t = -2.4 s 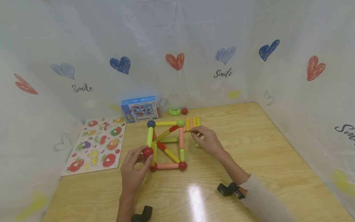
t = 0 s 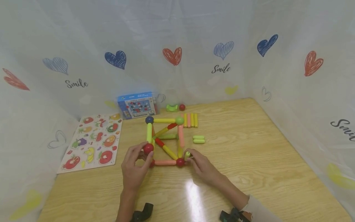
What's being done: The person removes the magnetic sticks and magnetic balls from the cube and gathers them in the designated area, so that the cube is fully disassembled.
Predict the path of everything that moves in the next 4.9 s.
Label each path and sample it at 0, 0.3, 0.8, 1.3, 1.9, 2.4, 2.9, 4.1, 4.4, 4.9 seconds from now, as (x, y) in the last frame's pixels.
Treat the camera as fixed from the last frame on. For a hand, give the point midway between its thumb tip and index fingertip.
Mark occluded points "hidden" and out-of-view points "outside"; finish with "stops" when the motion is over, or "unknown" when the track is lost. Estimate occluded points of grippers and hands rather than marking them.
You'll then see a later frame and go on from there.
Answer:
short green magnetic stick: (188, 154) (191, 150) (198, 145) hidden hidden (199, 143) stops
long pink magnetic stick: (181, 136) (181, 136) (181, 136) (181, 136) (187, 143) (205, 117) (198, 119) stops
green magnetic ball: (180, 121) (180, 121) (180, 121) (180, 121) (180, 121) (180, 121) (180, 121) (180, 121) (180, 121) (172, 120)
left hand: (147, 151) (147, 151) (145, 150) (152, 151) (149, 150) (149, 151) (149, 151) (139, 151) stops
right hand: (183, 160) (190, 153) (198, 148) (190, 139) (189, 144) (204, 120) (198, 124) (173, 140) (171, 122) (168, 124)

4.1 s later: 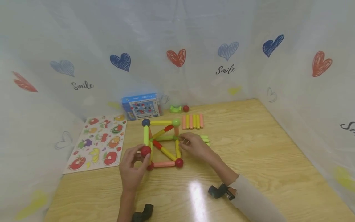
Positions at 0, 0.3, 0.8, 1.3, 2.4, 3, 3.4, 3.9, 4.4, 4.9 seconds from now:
green magnetic ball: (176, 123) (176, 123) (175, 122) (178, 120) (201, 105) (191, 100) (192, 104) stops
long pink magnetic stick: (176, 131) (176, 131) (176, 131) (176, 131) (176, 131) (176, 131) (176, 131) (175, 125) (181, 128) (184, 128)
right hand: (177, 141) (175, 124) (172, 125) (172, 124) (196, 105) (192, 108) (192, 105) (178, 133) (181, 132) (185, 129)

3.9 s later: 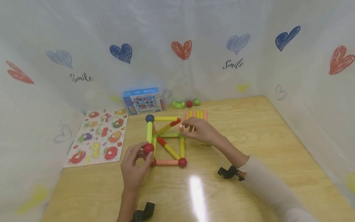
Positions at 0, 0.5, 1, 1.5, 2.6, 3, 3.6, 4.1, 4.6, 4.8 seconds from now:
green magnetic ball: (196, 102) (196, 102) (196, 102) (196, 102) (196, 102) (196, 102) (231, 110) (203, 97) (193, 96) (193, 97)
long pink magnetic stick: (181, 129) (186, 128) (189, 126) (191, 131) (212, 118) stops
right hand: (181, 131) (184, 130) (188, 127) (191, 133) (213, 123) (213, 119) (224, 111) (200, 103) (194, 103) (196, 103)

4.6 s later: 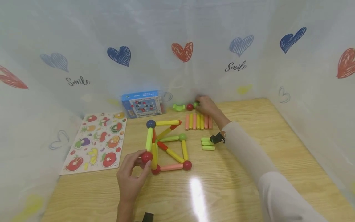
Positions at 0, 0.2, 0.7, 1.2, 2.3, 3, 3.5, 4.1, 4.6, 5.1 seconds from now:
green magnetic ball: (196, 105) (197, 106) (198, 107) (212, 116) stops
short red magnetic stick: (176, 125) (176, 125) (176, 125) (176, 125) (177, 128) (197, 132) (211, 152) (213, 150) stops
right hand: (195, 106) (197, 106) (199, 106) (202, 104) (176, 127) (198, 133) (211, 151) (208, 144) (207, 139) (209, 123)

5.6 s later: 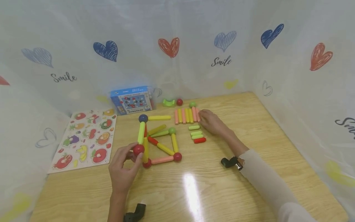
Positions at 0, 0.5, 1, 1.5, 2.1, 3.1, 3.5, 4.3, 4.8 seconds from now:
long yellow magnetic stick: (160, 118) (160, 118) (163, 124) (202, 105) (202, 115) stops
long yellow magnetic stick: (157, 129) (157, 129) (157, 129) (157, 129) (157, 129) (155, 133) (167, 129) (207, 114) (205, 115)
right hand: (197, 117) (170, 118) (166, 121) (203, 106) (203, 120) (158, 134) (170, 127) (207, 117) (182, 136)

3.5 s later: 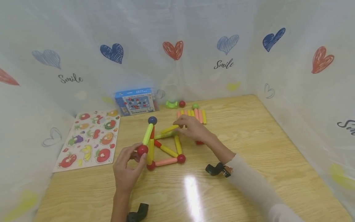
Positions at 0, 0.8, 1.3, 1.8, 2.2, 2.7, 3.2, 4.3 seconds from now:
magnetic stick-and-ball cube: (161, 145) (161, 146) (161, 145) (159, 147) (160, 152) (160, 155) (159, 155) (157, 167)
long yellow magnetic stick: (170, 129) (210, 116) (207, 118) stops
left hand: (140, 151) (140, 152) (141, 152) (137, 152) (135, 151) (132, 147) (132, 147) (130, 146)
right hand: (173, 128) (210, 119) (185, 137) (174, 140) (182, 151) (182, 160) (179, 159) (176, 161)

